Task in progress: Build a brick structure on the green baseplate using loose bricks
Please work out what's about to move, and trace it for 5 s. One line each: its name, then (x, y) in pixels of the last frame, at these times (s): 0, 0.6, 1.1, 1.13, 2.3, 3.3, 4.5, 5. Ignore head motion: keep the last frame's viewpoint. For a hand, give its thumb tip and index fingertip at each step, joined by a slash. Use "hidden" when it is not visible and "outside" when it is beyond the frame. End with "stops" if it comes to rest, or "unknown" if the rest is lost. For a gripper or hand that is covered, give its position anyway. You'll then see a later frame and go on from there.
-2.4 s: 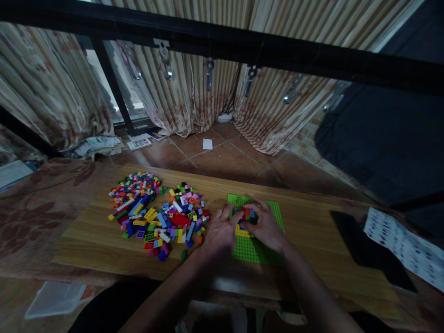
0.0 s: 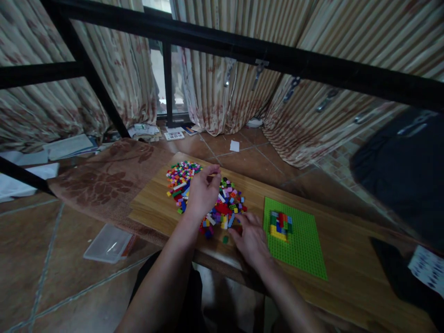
long light blue brick: (231, 220) (232, 217) (236, 215) (238, 215) (289, 223) (286, 215) (287, 216) (278, 212)
left hand: (219, 175)/(221, 167) (221, 177)/(223, 170) (235, 190)/(237, 190) (238, 194)/(240, 196) (268, 230)/(270, 230) (266, 231)/(279, 217) (266, 230)/(278, 218) (270, 228)/(279, 218)
right hand: (232, 229)/(232, 217) (230, 222)/(231, 210) (233, 223)/(235, 211) (235, 223)/(236, 211) (284, 231)/(289, 219) (281, 223)/(280, 211) (282, 223)/(279, 215) (279, 210)/(277, 214)

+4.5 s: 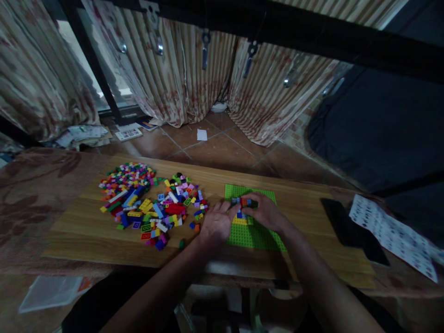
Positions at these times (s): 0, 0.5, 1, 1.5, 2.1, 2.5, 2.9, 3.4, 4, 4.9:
long light blue brick: (243, 203) (233, 201) (237, 202) (236, 205) (236, 208) (233, 209) (233, 209) (207, 216) (204, 208) (240, 205)
left hand: (228, 221)/(239, 205) (231, 218)/(239, 206) (228, 219)/(239, 205) (211, 200)/(218, 183) (199, 198)/(206, 187) (189, 195)/(195, 184) (186, 193)/(193, 183) (187, 191)/(193, 182) (192, 194)/(199, 188) (235, 214)/(237, 197)
right hand: (242, 210)/(240, 202) (239, 197)/(238, 201) (242, 194)/(239, 199) (241, 208)/(242, 198) (240, 209)/(240, 201) (240, 209)/(239, 202) (240, 209)/(239, 201) (241, 205)/(238, 197) (212, 211)/(208, 210) (282, 211)/(276, 211)

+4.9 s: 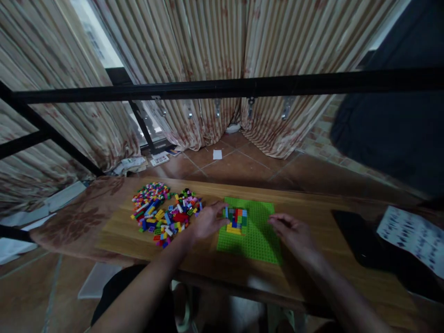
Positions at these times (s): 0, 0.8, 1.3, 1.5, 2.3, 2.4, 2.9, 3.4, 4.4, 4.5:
long light blue brick: (226, 213) (235, 214) (234, 214) (234, 214) (234, 213) (234, 212) (234, 213) stops
left hand: (229, 223)/(231, 208) (236, 224)/(238, 211) (235, 226)/(237, 212) (235, 226)/(238, 212) (235, 221)/(236, 213) (234, 221)/(236, 213) (234, 221)/(236, 213) (213, 208)/(217, 208) (159, 187)/(165, 184) (155, 187)/(161, 184)
right hand: (268, 219)/(267, 221) (278, 218)/(275, 218) (275, 219)/(272, 220) (271, 221)/(268, 222) (274, 220)/(271, 220) (273, 220)/(271, 220) (273, 220)/(270, 221) (270, 224)/(268, 223) (225, 217)/(227, 203) (226, 217)/(228, 202)

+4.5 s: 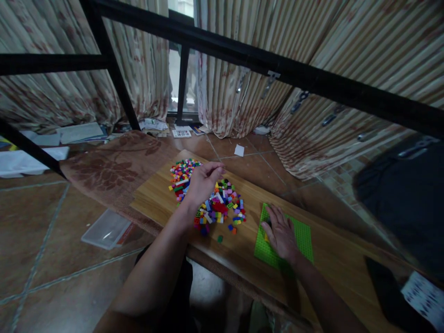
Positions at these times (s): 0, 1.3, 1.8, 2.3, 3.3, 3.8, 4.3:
long red brick: (220, 209) (218, 207) (219, 206) (257, 225) (269, 253) (275, 249) (276, 234)
left hand: (224, 170)/(226, 168) (207, 170)/(212, 164) (220, 177)/(222, 174) (261, 219)/(260, 217) (267, 258)/(268, 250) (272, 242)/(271, 246) (268, 231)/(273, 232)
right hand: (265, 222)/(267, 208) (225, 210)/(221, 206) (227, 212)/(223, 207) (259, 228)/(257, 222) (262, 260)/(270, 250) (281, 253)/(276, 248) (285, 240)/(282, 236)

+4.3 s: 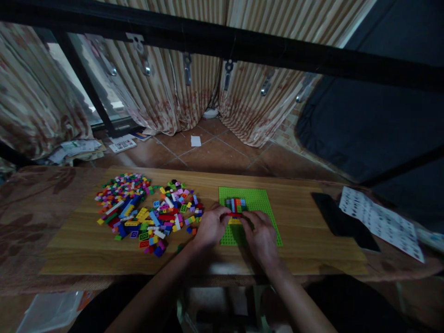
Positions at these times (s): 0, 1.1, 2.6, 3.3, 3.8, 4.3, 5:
long red brick: (166, 217) (166, 217) (166, 217) (166, 217) (166, 217) (170, 218) (231, 224)
left hand: (228, 216)/(233, 215) (227, 214)/(231, 212) (226, 209)/(231, 213) (113, 179)/(119, 179) (108, 181)/(115, 180) (138, 189)/(146, 187) (224, 225)/(229, 226)
right hand: (243, 218)/(241, 214) (249, 215)/(247, 213) (250, 209)/(250, 211) (191, 245)/(188, 244) (180, 230)/(176, 218) (175, 221)/(173, 221) (250, 227)/(247, 224)

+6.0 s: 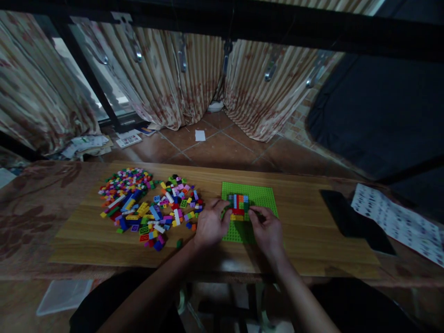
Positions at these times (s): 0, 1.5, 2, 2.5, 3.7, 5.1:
left hand: (228, 211)/(231, 206) (204, 193)/(211, 190) (178, 200)/(191, 194) (178, 195)/(188, 189) (232, 217)/(234, 218) (228, 210)/(230, 208)
right hand: (250, 211)/(249, 209) (224, 217)/(226, 217) unknown

